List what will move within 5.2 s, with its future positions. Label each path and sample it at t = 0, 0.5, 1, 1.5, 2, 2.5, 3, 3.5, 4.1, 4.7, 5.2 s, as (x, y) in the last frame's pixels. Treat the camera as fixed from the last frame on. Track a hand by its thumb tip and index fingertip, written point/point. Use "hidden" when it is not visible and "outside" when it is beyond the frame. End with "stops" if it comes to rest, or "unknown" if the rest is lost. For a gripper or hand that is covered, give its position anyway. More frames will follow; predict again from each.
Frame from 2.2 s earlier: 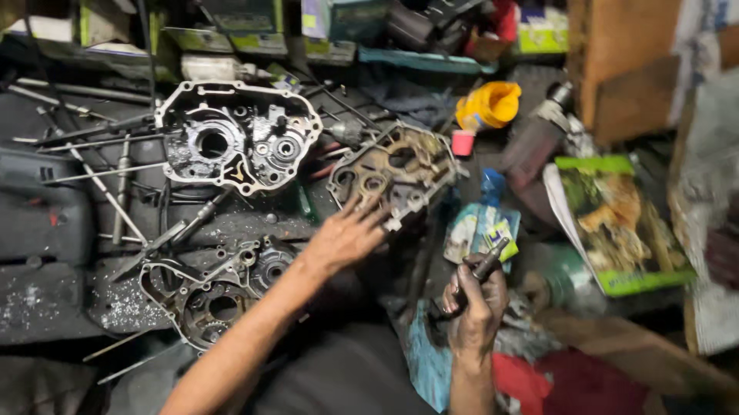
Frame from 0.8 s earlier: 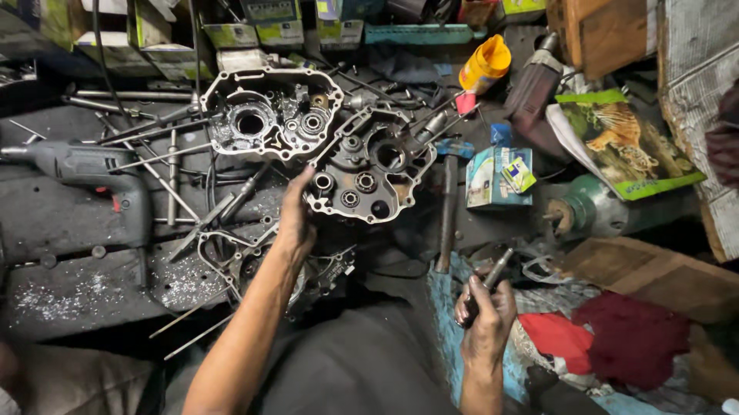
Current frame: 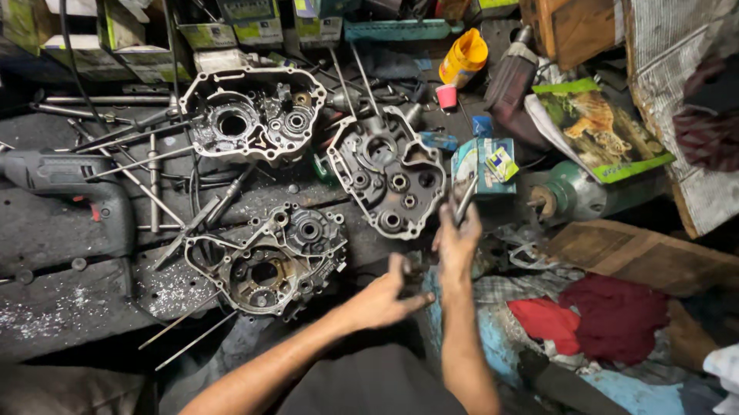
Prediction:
splined steel gear shaft: (462, 210) (480, 242) (465, 187) (407, 112) (353, 85) (342, 87) (378, 64) (372, 109) (363, 64) (387, 85) (398, 104)
left hand: (425, 297)/(403, 268) (298, 184)/(305, 179) (339, 172)/(337, 166) (341, 173)/(337, 168) (346, 174)/(341, 170) (350, 176)/(342, 173) (344, 176)/(339, 174) (346, 179)/(340, 177) (348, 178)/(342, 174) (338, 174)/(333, 166) (344, 183)/(339, 174)
right hand: (443, 209)/(453, 193) (471, 233)/(474, 219) (467, 187)/(465, 166) (392, 132)/(396, 112) (342, 116)/(341, 97) (338, 108)/(334, 88) (364, 79)/(371, 67) (359, 123)/(363, 107) (344, 88)/(347, 71) (369, 99)/(376, 84) (383, 114)/(391, 101)

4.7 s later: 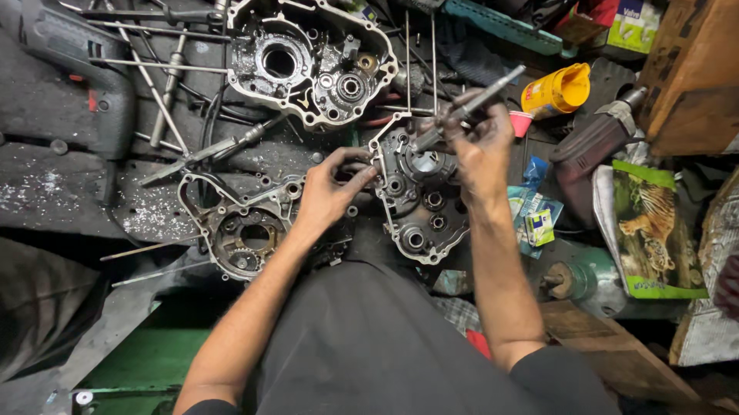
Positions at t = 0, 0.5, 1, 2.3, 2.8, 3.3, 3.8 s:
splined steel gear shaft: (469, 108) (470, 132) (471, 133) (475, 155) (472, 185) (431, 272) (411, 281)
left hand: (370, 174)/(368, 160) (372, 184)/(370, 171) (335, 171)/(333, 159) (352, 230)/(375, 211) (358, 238)/(383, 219) (363, 229)/(382, 213) (362, 228)/(382, 214)
right hand: (442, 114)/(457, 101) (448, 137)/(463, 124) (448, 142)/(462, 126) (456, 160)/(472, 146) (455, 189)/(468, 178) (419, 289)/(420, 263) (395, 284)/(402, 274)

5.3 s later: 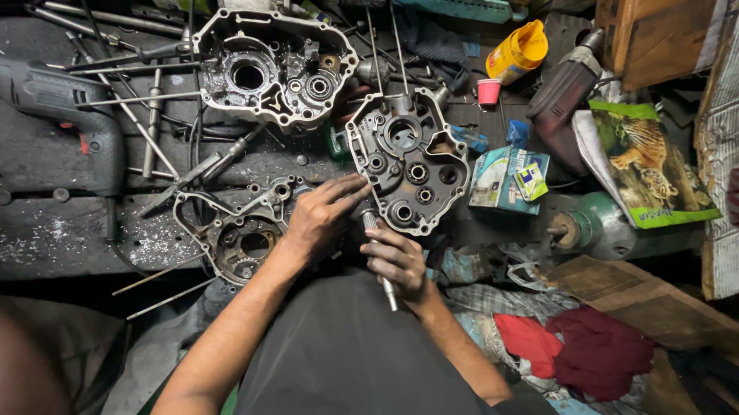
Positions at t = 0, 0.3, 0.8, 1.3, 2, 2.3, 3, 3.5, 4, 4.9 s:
dark crankcase half with two studs: (406, 160) (406, 160) (406, 160) (406, 160) (406, 160) (406, 160) (400, 153) (392, 152) (393, 151) (392, 145)
splined steel gear shaft: (380, 258) (381, 258) (399, 291) (381, 261) (374, 236) (376, 235) (374, 235) (388, 240) (386, 240) (368, 236)
left hand: (355, 210)/(368, 186) (351, 208)/(368, 185) (353, 202)/(369, 182) (350, 203)/(367, 178) (347, 198)/(365, 172) (349, 196)/(364, 172) (354, 190)/(360, 166) (343, 191)/(348, 169) (341, 182)/(348, 155) (338, 183)/(344, 155)
right hand: (369, 265)/(372, 260) (369, 267)/(372, 259) (374, 274)/(388, 283) (366, 280)/(374, 266) (370, 241)/(367, 238) (368, 242)/(368, 237) (359, 245)/(367, 236) (373, 263)/(379, 241) (374, 269)/(376, 243) (367, 245)/(364, 240)

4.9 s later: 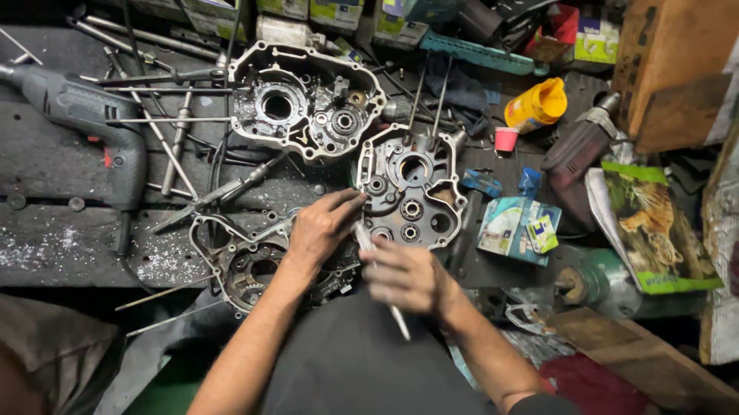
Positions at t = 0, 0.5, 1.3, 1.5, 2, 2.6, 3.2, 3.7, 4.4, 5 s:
splined steel gear shaft: (381, 280) (377, 252) (379, 252) (389, 255) (428, 226) (419, 225) (417, 225) (418, 227) (428, 218) (333, 81)
left hand: (353, 220)/(363, 195) (355, 217)/(361, 192) (355, 210)/(359, 188) (354, 211)/(359, 187) (353, 208)/(360, 190) (359, 202)/(355, 191) (343, 189)/(340, 179) (343, 172)/(343, 173) (352, 166)/(343, 169) (356, 166)/(348, 163)
right hand: (380, 289)/(377, 284) (379, 273)/(375, 265) (372, 258)/(375, 256) (380, 252)/(382, 250) (416, 246)/(420, 230) (412, 235)/(413, 226) (402, 241)/(409, 229) (402, 242)/(408, 228) (422, 220)/(420, 214) (339, 87)/(319, 43)

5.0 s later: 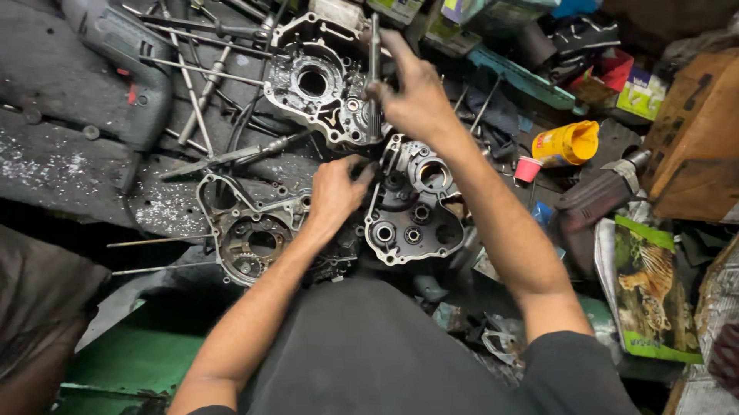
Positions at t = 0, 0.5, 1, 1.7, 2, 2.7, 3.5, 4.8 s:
dark crankcase half with two studs: (420, 201) (420, 201) (420, 201) (420, 201) (420, 201) (420, 201) (420, 201) (445, 211)
splined steel gear shaft: (374, 76) (359, 114) (378, 74) (378, 106) (369, 114) (394, 70) (439, 83) (503, 207)
left hand: (374, 164)/(367, 159) (375, 169)/(370, 163) (373, 170)/(366, 167) (377, 173)/(372, 168) (376, 173)/(371, 167) (377, 172)/(371, 167) (368, 163)/(364, 154) (398, 258)/(381, 237)
right hand: (379, 83)/(370, 35) (368, 95)/(355, 60) (378, 92)/(369, 58) (384, 108)/(376, 79) (368, 110)/(358, 79) (381, 96)/(375, 69) (430, 94)/(440, 67) (497, 205)/(521, 194)

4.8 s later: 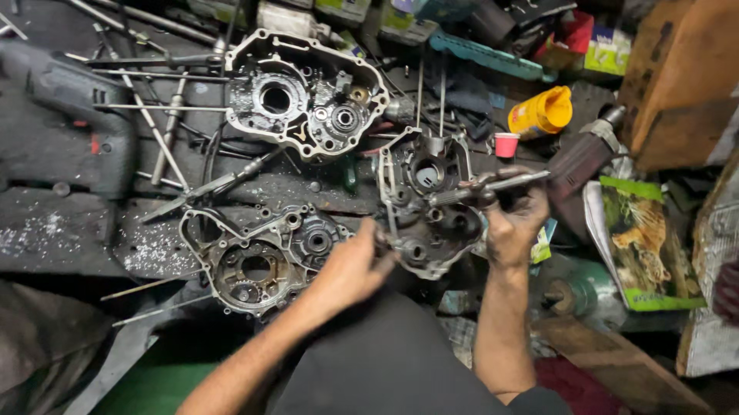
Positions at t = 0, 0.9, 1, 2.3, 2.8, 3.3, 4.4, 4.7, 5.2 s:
dark crankcase half with two studs: (431, 202) (454, 183) stops
splined steel gear shaft: (487, 188) (519, 265) (461, 238) (497, 247) (468, 234) (499, 214) (397, 185) (380, 193) (343, 171)
left hand: (394, 256)/(374, 237) (395, 213)/(370, 195) (397, 213)/(370, 193) (404, 210)/(379, 193) (405, 209)/(378, 193) (398, 206)/(372, 187) (249, 162)/(263, 143) (240, 161)/(256, 135) (240, 154)/(255, 126)
right hand: (481, 188)/(503, 172) (494, 255)/(513, 249) (469, 248)/(477, 232) (476, 250)/(484, 235) (469, 243)/(468, 232) (480, 217)/(496, 214) (390, 194)/(392, 183) (377, 201)/(379, 189) (343, 175)/(351, 167)

